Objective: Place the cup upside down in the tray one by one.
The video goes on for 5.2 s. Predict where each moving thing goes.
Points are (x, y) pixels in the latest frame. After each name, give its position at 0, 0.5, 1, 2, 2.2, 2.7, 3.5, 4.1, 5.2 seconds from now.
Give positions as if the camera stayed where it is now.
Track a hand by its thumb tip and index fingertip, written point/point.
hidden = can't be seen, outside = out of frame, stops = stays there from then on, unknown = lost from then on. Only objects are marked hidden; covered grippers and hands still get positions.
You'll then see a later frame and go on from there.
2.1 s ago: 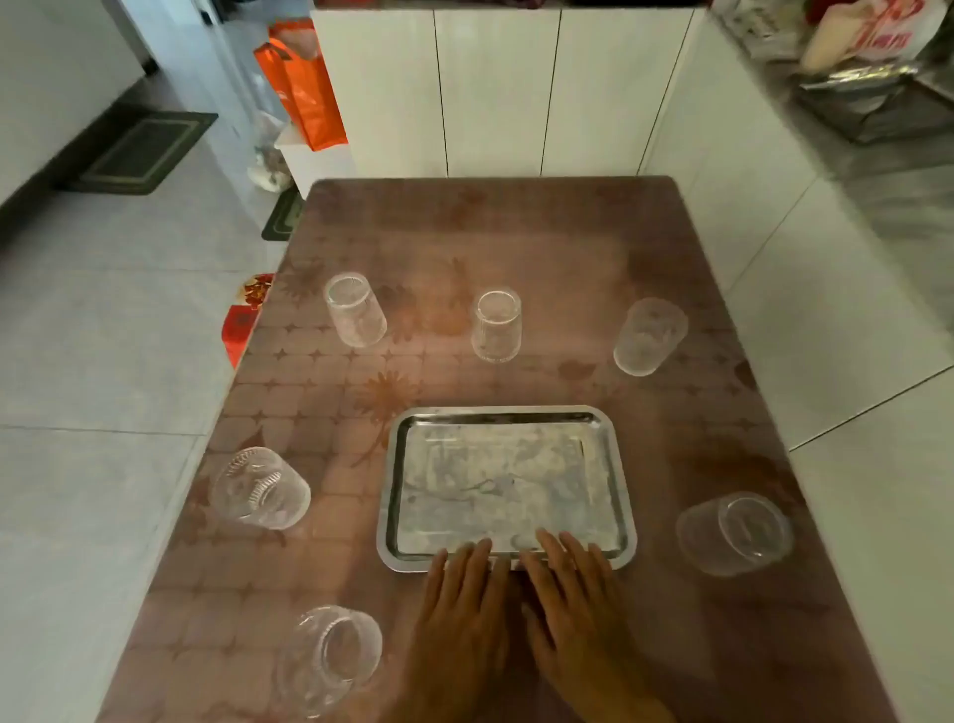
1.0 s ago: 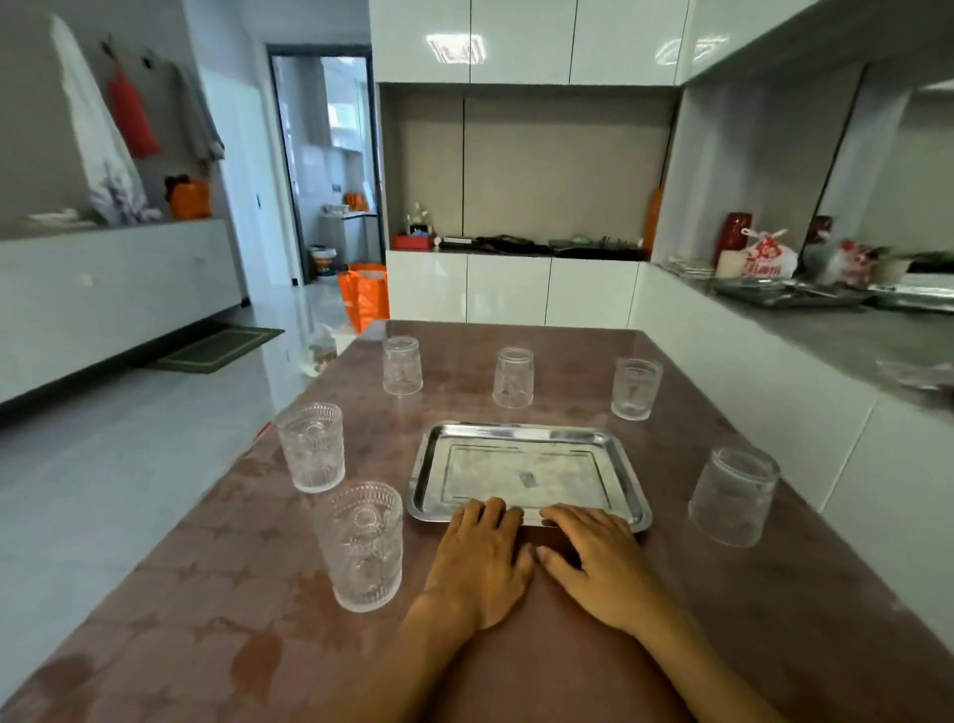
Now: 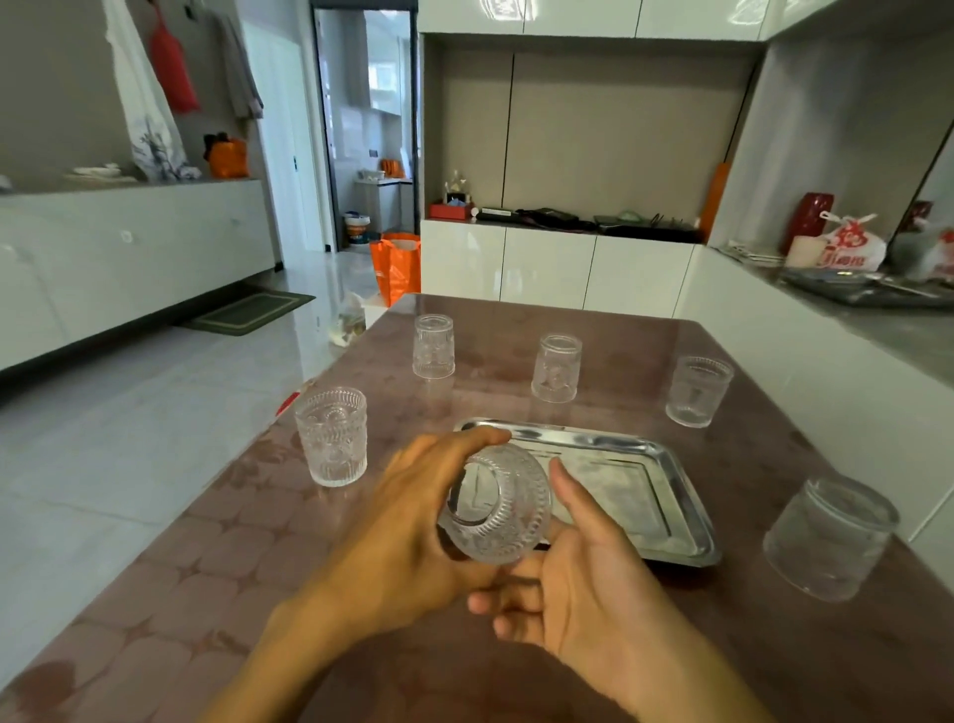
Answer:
clear ribbed glass cup: (496, 502) (530, 432) (501, 427) (495, 420) stops
clear ribbed glass cup: (332, 435) (332, 435) (332, 435) (338, 436) (438, 438) (609, 434) (556, 430) stops
clear ribbed glass cup: (829, 537) (829, 537) (829, 537) (829, 537) (829, 537) (829, 537) (829, 537) (829, 537) (618, 437)
left hand: (520, 571)/(507, 436) (502, 497)/(493, 432) (513, 512)/(499, 498) (384, 434)/(329, 388) (468, 497)/(453, 399) (444, 460)/(442, 445) (450, 464)/(454, 468) (457, 472)/(459, 490) (451, 467)/(452, 472)
right hand: (541, 463)/(465, 515) (535, 408)/(529, 413) (475, 444)/(509, 383) (512, 483)/(523, 445) (533, 436)/(506, 456) (584, 438)/(632, 402) (525, 446)/(580, 391) (775, 502)/(933, 457) (587, 457)/(623, 403)

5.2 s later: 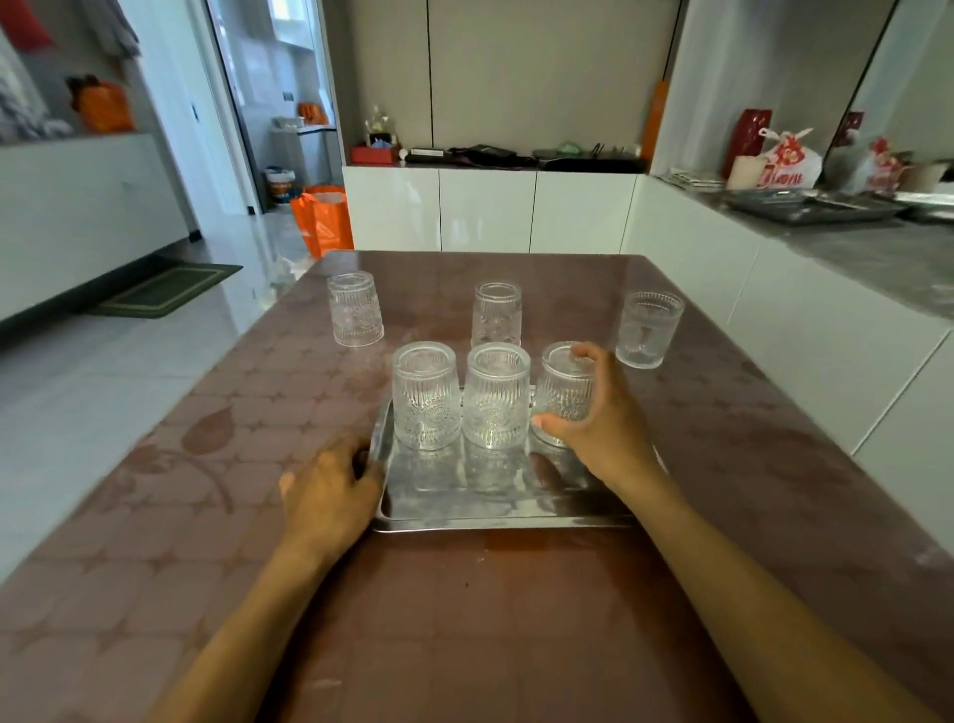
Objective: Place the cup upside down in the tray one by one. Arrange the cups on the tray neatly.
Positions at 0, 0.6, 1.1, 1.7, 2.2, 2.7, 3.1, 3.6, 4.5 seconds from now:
clear ribbed glass cup: (647, 328) (647, 328) (655, 314) (447, 393) (418, 449) stops
clear ribbed glass cup: (355, 309) (355, 309) (355, 309) (355, 309) (355, 309) (355, 309) (355, 309) (353, 304) (535, 407)
right hand: (532, 419)/(568, 354) (632, 349)/(707, 316) (625, 333)/(668, 314) (432, 393)/(474, 333) (384, 463)/(400, 407) (418, 480)/(440, 431) (424, 475)/(450, 410) (434, 465)/(457, 406) (486, 434)/(522, 342)

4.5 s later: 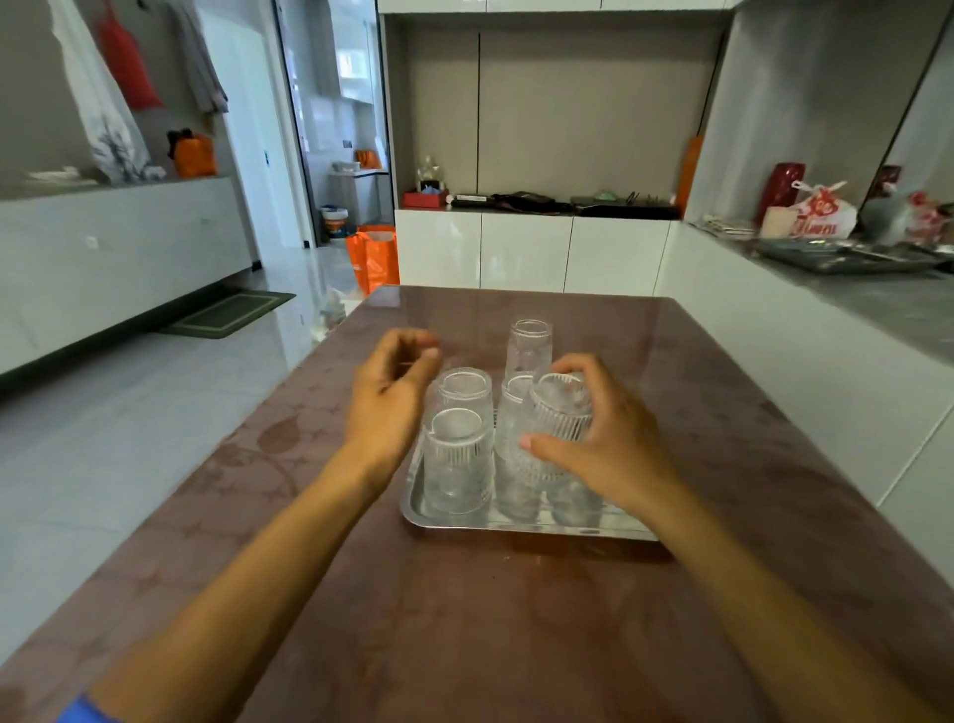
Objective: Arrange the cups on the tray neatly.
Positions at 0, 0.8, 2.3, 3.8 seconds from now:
clear ribbed glass cup: (559, 425) (528, 461) stops
clear ribbed glass cup: (529, 347) (529, 347) (612, 450) (601, 463)
left hand: (440, 354)/(441, 342) (403, 436)/(396, 415) (416, 473)/(429, 459) (420, 426)/(437, 373)
right hand: (516, 443)/(549, 369) (528, 351)/(552, 322) (581, 435)/(608, 406) (638, 450)/(631, 373)

